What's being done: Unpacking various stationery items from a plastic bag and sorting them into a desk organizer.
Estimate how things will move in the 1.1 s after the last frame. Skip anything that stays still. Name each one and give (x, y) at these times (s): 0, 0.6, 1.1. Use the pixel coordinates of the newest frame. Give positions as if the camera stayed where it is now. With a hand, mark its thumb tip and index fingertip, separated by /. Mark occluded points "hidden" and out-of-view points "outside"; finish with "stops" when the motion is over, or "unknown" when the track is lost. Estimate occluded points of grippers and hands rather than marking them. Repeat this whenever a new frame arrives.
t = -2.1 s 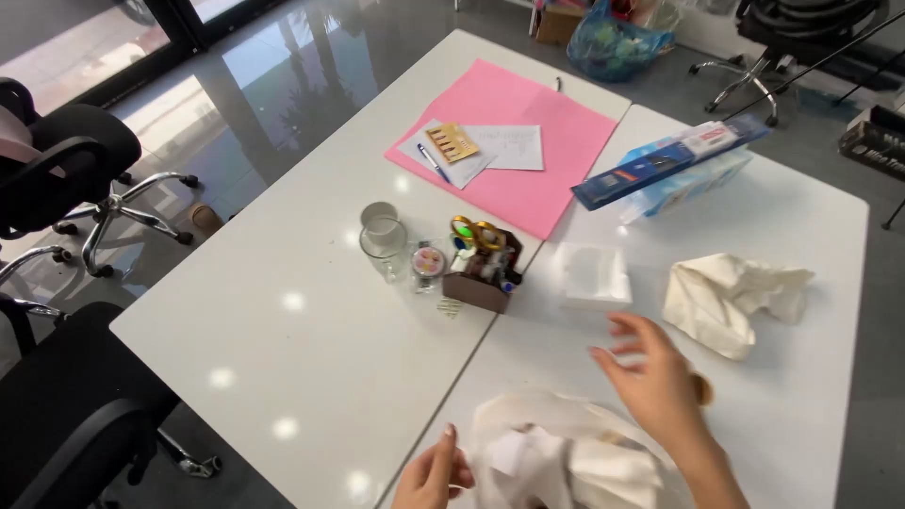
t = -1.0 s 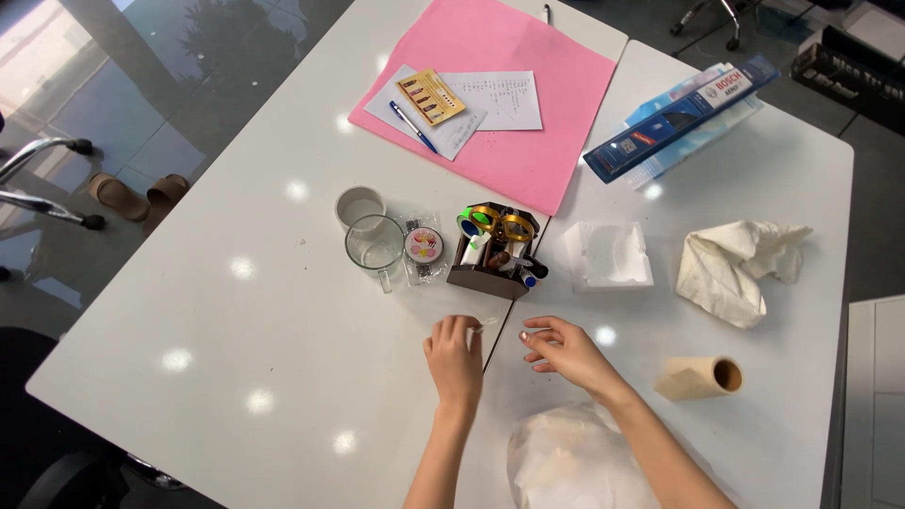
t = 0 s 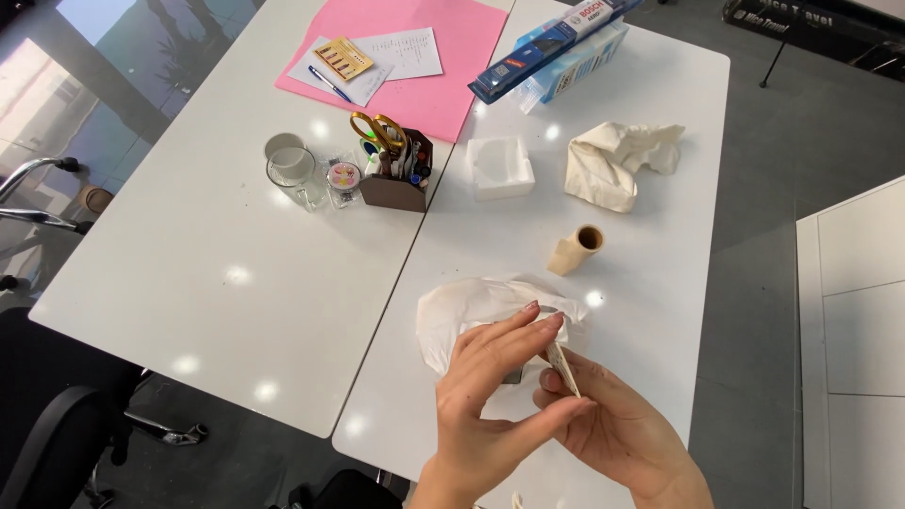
small foil blister pack: (563, 368) (473, 193) (395, 149)
left hand: (591, 396)/(554, 334) (413, 318)/(407, 293) (307, 237)/(285, 222)
right hand: (569, 355)/(542, 340) (485, 190)/(486, 178) (404, 147)/(405, 153)

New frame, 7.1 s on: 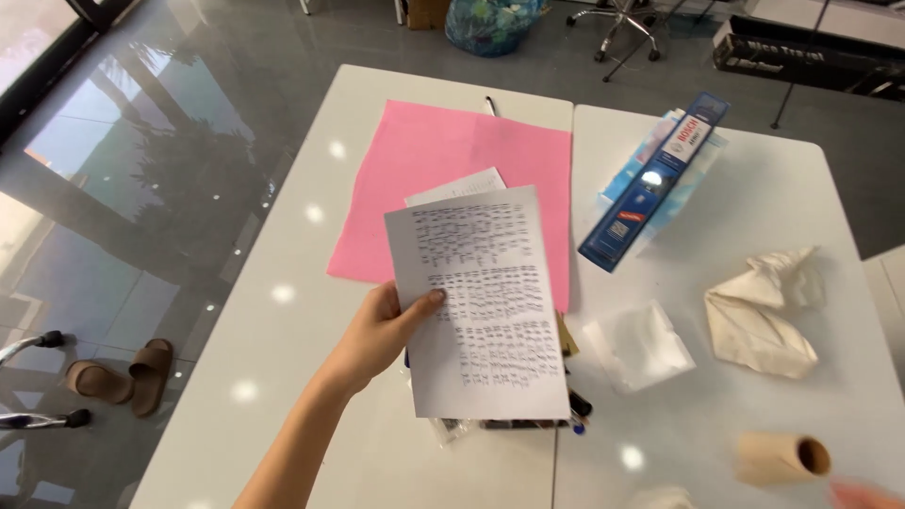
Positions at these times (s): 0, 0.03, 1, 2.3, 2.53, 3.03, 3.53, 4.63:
white plastic bag: (662, 500) (662, 500) (662, 500) outside outside outside outside outside
densely handwritten paper sheet: (478, 304) (488, 307) (454, 232) (457, 249) stops
blue and silver ballpoint pen: hidden hidden hidden outside outside (616, 428) (604, 438) hidden
left hand: (449, 288)/(457, 292) (456, 292)/(469, 292) (466, 241)/(428, 232) outside outside outside outside outside

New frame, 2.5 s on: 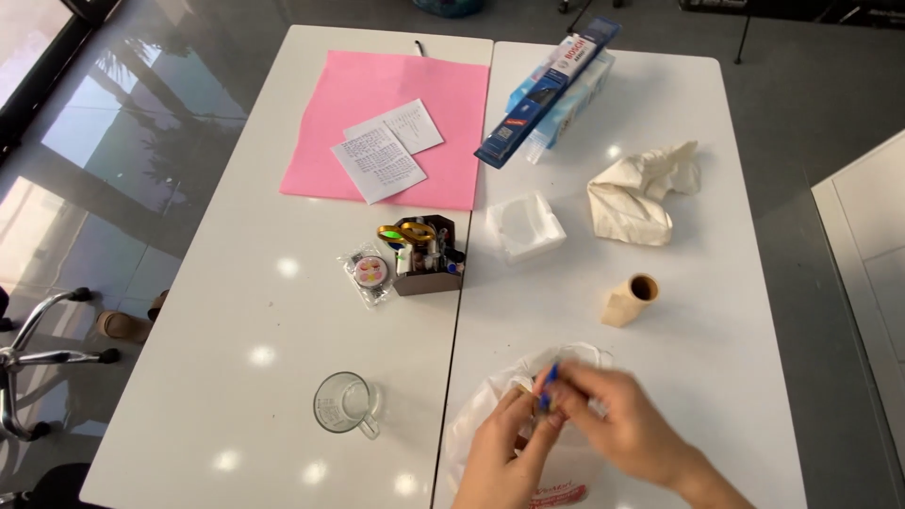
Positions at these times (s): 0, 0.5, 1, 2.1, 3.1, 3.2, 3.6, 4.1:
white plastic bag: (530, 424) (503, 410) (510, 418) (524, 427) (537, 475) (543, 481) (554, 502) (683, 444)
yellow thank-you card: (550, 413) (546, 423) (546, 423) (546, 423) (546, 466) (552, 474) outside outside
blue and silver ballpoint pen: (547, 387) (424, 227) (440, 253) hidden hidden hidden hidden hidden
left hand: (557, 421)/(550, 438) (544, 438)/(515, 398) (549, 452)/(520, 417) (531, 445)/(518, 427) outside outside outside outside/(618, 460)
right hand: (555, 383)/(547, 395) (424, 234)/(417, 228) (442, 256)/(435, 243) (407, 260)/(401, 268) outside outside (576, 444)/(599, 396) (777, 424)/(777, 410)

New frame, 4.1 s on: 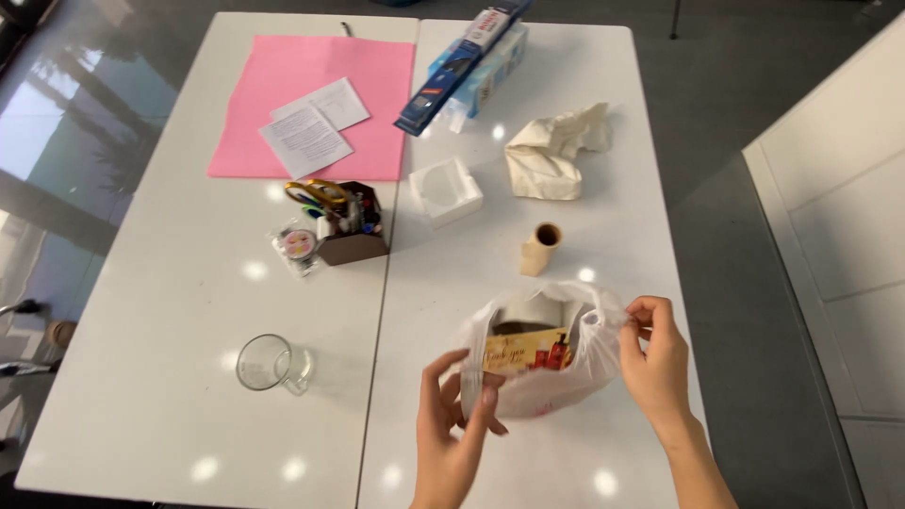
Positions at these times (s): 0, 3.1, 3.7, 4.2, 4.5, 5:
white plastic bag: (544, 351) (649, 370) (649, 370) (649, 370) (636, 350) (633, 347)
round compact with pink patterned lid: (298, 243) (246, 237) (230, 318) stops
clear plastic wrapper with QR codes: (298, 256) (298, 256) (257, 256) (495, 352) (713, 319) hidden
left hand: (492, 390)/(469, 359) (250, 242)/(254, 240) (247, 325)/(217, 306) (309, 287)/(321, 273) (610, 393)/(580, 319) (612, 362)/(597, 324)
right hand: (626, 327)/(626, 314) (355, 332)/(345, 316) (257, 255)/(271, 228) (491, 341)/(495, 321) (727, 346)/(716, 333) (645, 354)/(631, 325)

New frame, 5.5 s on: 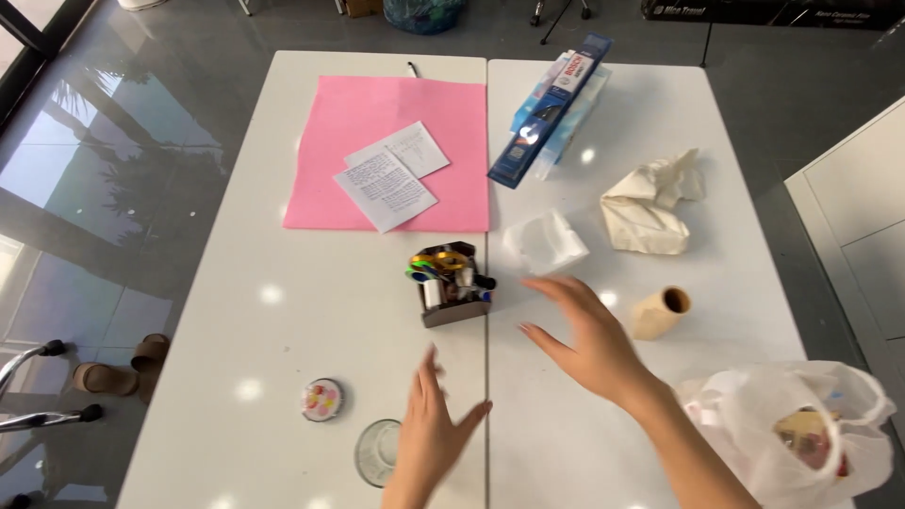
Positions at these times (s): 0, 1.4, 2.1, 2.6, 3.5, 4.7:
brown wooden desk organizer: (451, 287) (449, 280) (449, 321) (451, 323) (448, 322) (441, 318)
blue and silver ballpoint pen: hidden hidden (444, 309) (444, 309) (520, 386) (505, 390)
gold-handled scissors: (438, 262) (566, 420) (572, 417) stops
thick brown pen with gold band: hidden hidden (458, 310) (458, 310) (523, 364) (502, 359)
black marker and blue-capped white marker bunch: (484, 287) (484, 287) (483, 299) (464, 283) stops
left hand: (489, 402)/(435, 347) (430, 324)/(415, 237) (465, 358)/(400, 313) (471, 356)/(404, 334) (481, 354)/(401, 330) (463, 358)/(408, 325)
right hand: (529, 330)/(527, 285) (541, 473)/(557, 480) (462, 300)/(468, 296) (486, 343)/(503, 307) (525, 392)/(521, 394) (455, 307)/(455, 296)

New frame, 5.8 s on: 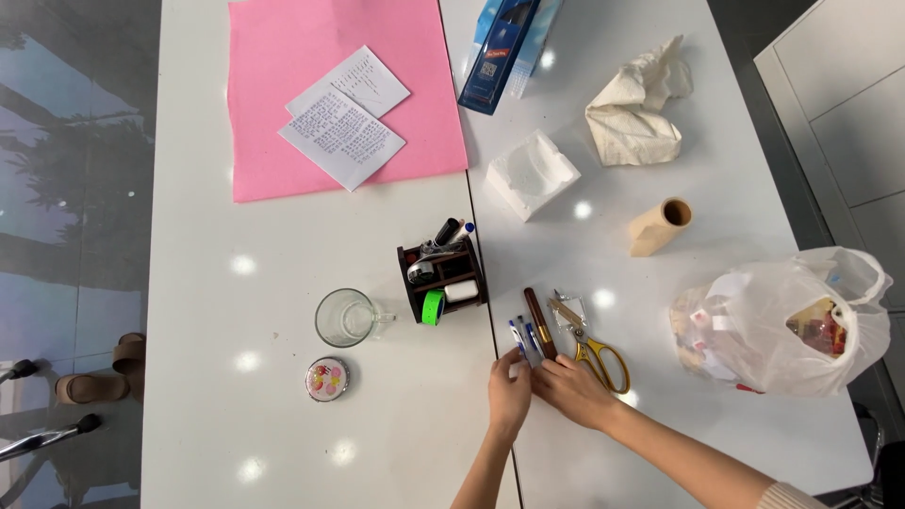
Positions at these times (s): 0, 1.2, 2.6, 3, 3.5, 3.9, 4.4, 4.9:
slim clear pen with blue tip: (519, 344) (542, 348) (542, 348) (542, 348) hidden hidden hidden hidden
black marker and blue-capped white marker bunch: (454, 232) (483, 205) (521, 350) (538, 351) (527, 355) stops
thin metal tool: hidden hidden (489, 239) (591, 353) hidden hidden hidden hidden
silver blister pack of white tablets: hidden (457, 241) (457, 241) (457, 241) (454, 240) (506, 281) (570, 415) (611, 348)
small white printed card: hidden hidden hidden hidden (453, 244) (485, 295) (496, 358) (509, 433)
left hand: (520, 362)/(517, 347) (483, 378)/(493, 369) (514, 359)/(503, 336) (531, 361)/(521, 337) (500, 383)/(491, 365) (453, 353)/(495, 331) (517, 359)/(565, 311) (482, 387)/(502, 337)
right hand: (548, 381)/(536, 387) (493, 219)/(486, 198) (507, 245)/(506, 237) (594, 376)/(598, 376) (453, 251)/(448, 229) (545, 327)/(532, 312) (596, 464)/(606, 456) (650, 380)/(657, 383)

